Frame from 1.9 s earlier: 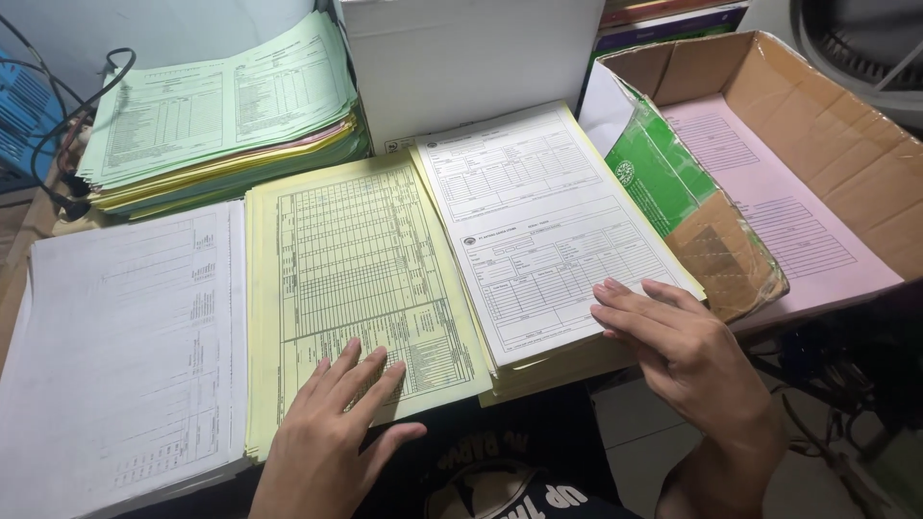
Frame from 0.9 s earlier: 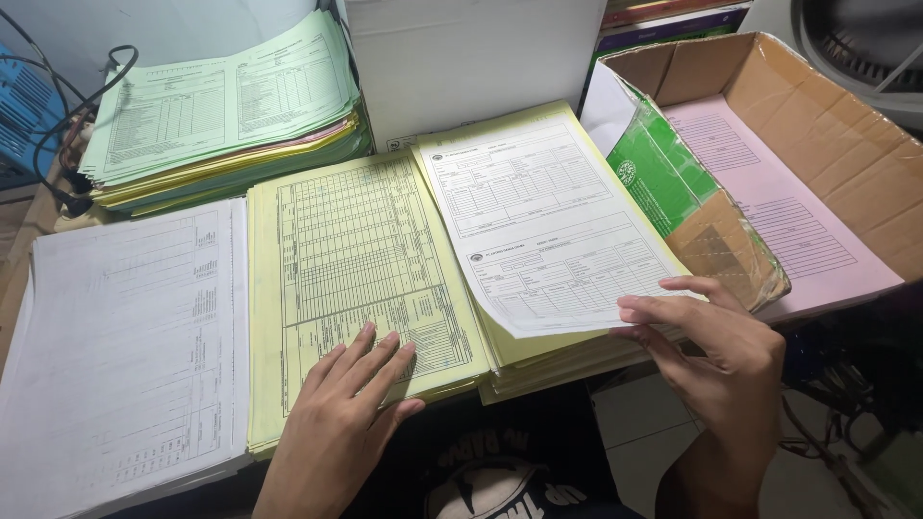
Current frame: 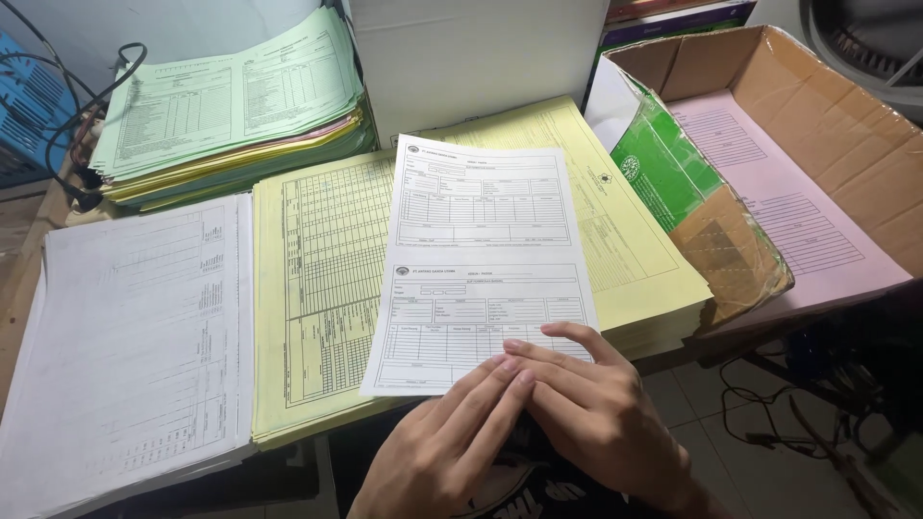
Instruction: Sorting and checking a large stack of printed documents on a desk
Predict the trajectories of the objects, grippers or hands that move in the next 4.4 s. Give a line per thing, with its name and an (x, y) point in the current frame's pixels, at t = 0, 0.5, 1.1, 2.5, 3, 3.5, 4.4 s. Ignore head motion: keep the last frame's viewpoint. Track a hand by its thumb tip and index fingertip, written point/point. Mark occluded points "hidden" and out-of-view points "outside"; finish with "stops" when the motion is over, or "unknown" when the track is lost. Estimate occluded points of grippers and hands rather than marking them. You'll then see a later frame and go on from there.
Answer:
white printed form sheet: (480, 257) (446, 265) (412, 282) (143, 333) (147, 334) stops
left hand: (508, 433)/(526, 376) (456, 375)/(466, 367) (396, 393)/(411, 357) (110, 491)/(145, 409) (151, 452)/(166, 435) (168, 452)/(179, 434) (159, 482)/(171, 449)
right hand: (523, 405)/(519, 390) (535, 374)/(515, 368) (587, 336)/(580, 301) (608, 325)/(597, 294) stops

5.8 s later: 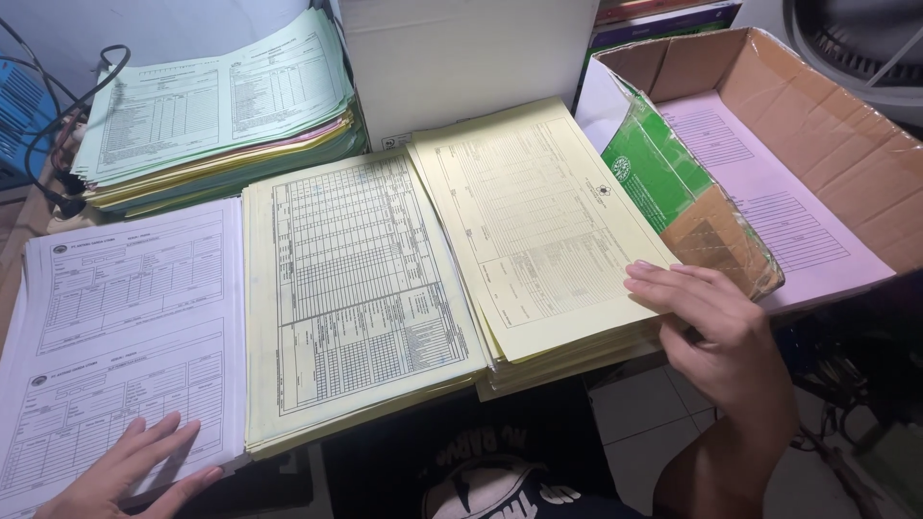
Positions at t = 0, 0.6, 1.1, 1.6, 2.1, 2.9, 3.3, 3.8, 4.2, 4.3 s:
yellow form sheet with emblem: (541, 231) (488, 239) (366, 274) (347, 277) (350, 284) (352, 286) (352, 286) (352, 286) (352, 286) hidden
yellow form sheet with emblem: hidden (541, 224) (541, 224) (541, 224) (541, 224) (541, 224) (545, 230) (489, 240) (348, 339) (339, 314)
left hand: (210, 485)/(199, 424) (213, 478)/(201, 425) (218, 474)/(204, 425) (228, 472)/(205, 423) (227, 474)/(205, 425) (223, 479)/(209, 427) (221, 480)/(206, 429) (221, 482)/(206, 428) (214, 485)/(208, 428) (229, 480)/(212, 427)
right hand: (665, 308)/(626, 289) (562, 322)/(524, 319) (460, 360)/(411, 354) (429, 380)/(377, 373) (382, 413)/(380, 377) (625, 346)/(608, 297) (651, 309)/(631, 296) (558, 338)/(538, 342) (430, 424)/(408, 414) (420, 399)/(390, 392)

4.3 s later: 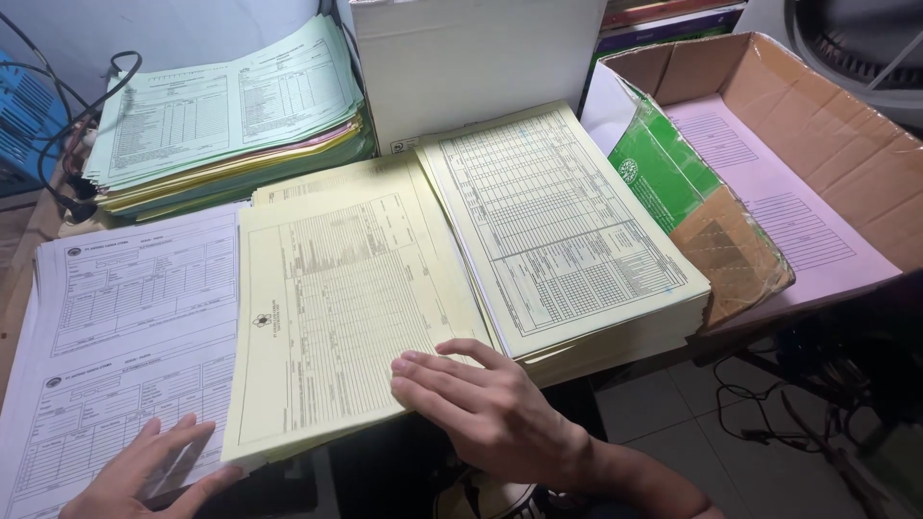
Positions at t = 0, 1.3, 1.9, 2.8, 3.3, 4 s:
yellow form sheet with emblem: (346, 311) (366, 288) (366, 288) (366, 288) hidden hidden
pale yellow table sheet: (552, 225) (552, 225) (550, 224) (409, 270) (358, 283) (366, 290)
right hand: (426, 394)/(397, 388) (607, 342)/(589, 298) (625, 311)/(615, 304) (499, 347)/(462, 342) (450, 366)/(394, 345) (552, 342)/(544, 296)

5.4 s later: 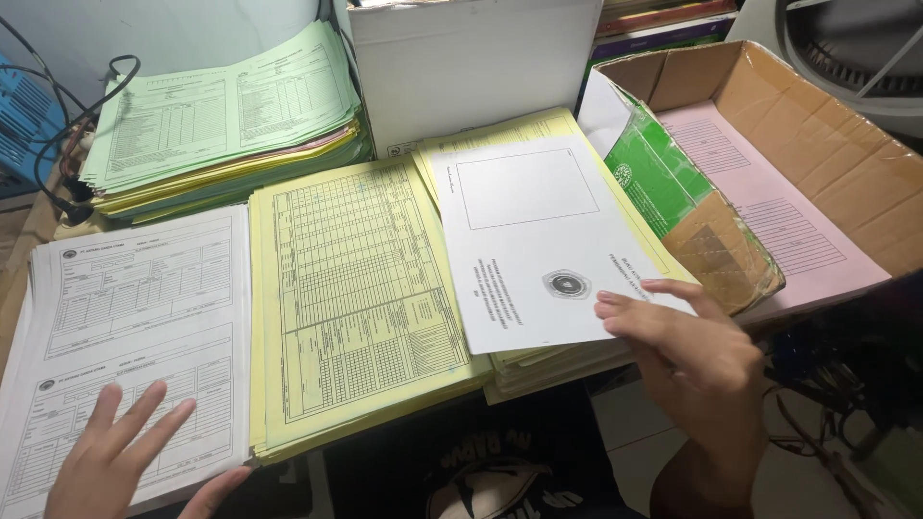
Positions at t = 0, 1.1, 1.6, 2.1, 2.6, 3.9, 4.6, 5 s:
white cover sheet with round logo: (545, 242) (309, 309) (131, 353) (131, 364) (139, 353) stops
yellow form sheet with emblem: (526, 130) (526, 130) (526, 130) (526, 130) (542, 224) (351, 296) (368, 285) (366, 286)
left hand: (237, 483)/(190, 400) (310, 393)/(319, 364) outside/(111, 431) (203, 508)/(172, 444) (180, 504)/(169, 445) (177, 509)/(174, 450) stops
right hand: (619, 321)/(607, 329) (501, 359)/(495, 317) (517, 349)/(503, 325) (515, 379)/(503, 328) (661, 322)/(622, 301) (421, 389)/(398, 386) (396, 406)/(401, 385) (586, 320)/(586, 273)

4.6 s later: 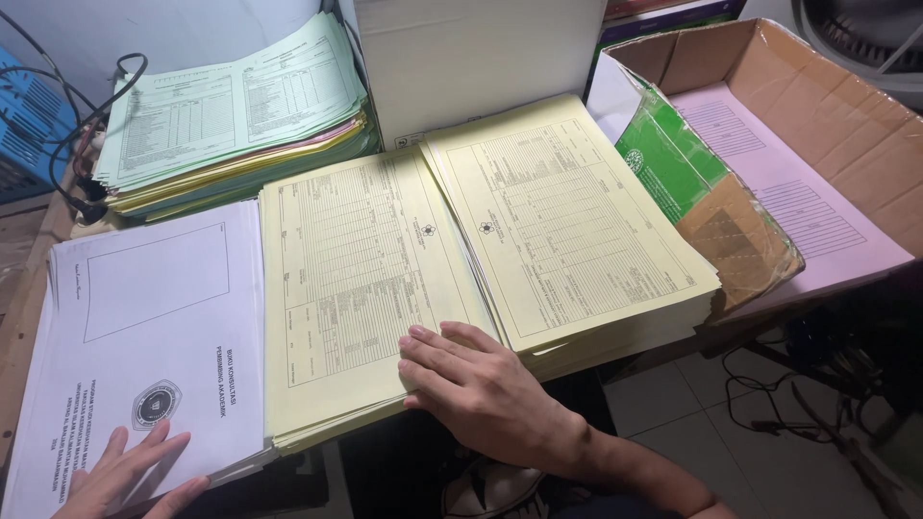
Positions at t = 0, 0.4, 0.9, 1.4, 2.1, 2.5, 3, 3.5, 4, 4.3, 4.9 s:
yellow form sheet with emblem: (562, 216) (562, 216) (558, 227) (557, 228) (396, 301) (365, 280) stops
right hand: (401, 395)/(407, 375) (590, 308)/(589, 261) (663, 304)/(639, 294) (663, 295)/(648, 299) (460, 390)/(434, 381) (427, 359)/(400, 358) (399, 392)/(402, 372) (402, 389)/(406, 380) (406, 405)/(404, 382) (475, 373)/(467, 345) (633, 325)/(615, 291)

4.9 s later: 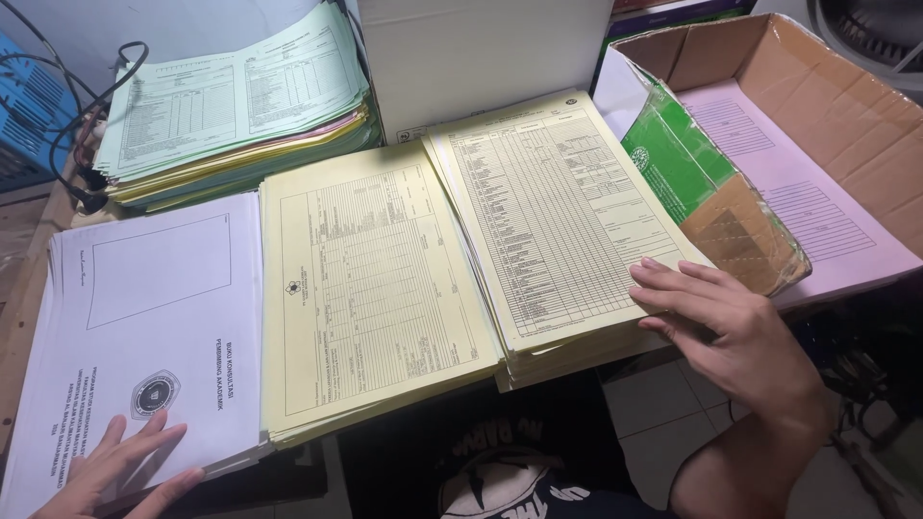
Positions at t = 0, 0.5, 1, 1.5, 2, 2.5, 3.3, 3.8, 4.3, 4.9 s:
yellow checklist sheet: (565, 216) (566, 226) (569, 231) (538, 225) (358, 319) (368, 280) stops
right hand: (642, 325)/(625, 290) (663, 305)/(654, 299) (694, 294)/(668, 298) (601, 311)/(582, 311) (443, 428)/(421, 414) (420, 370)/(396, 361) (400, 394)/(404, 375) (403, 394)/(402, 374) (469, 397)/(466, 396) (670, 268)/(690, 325)

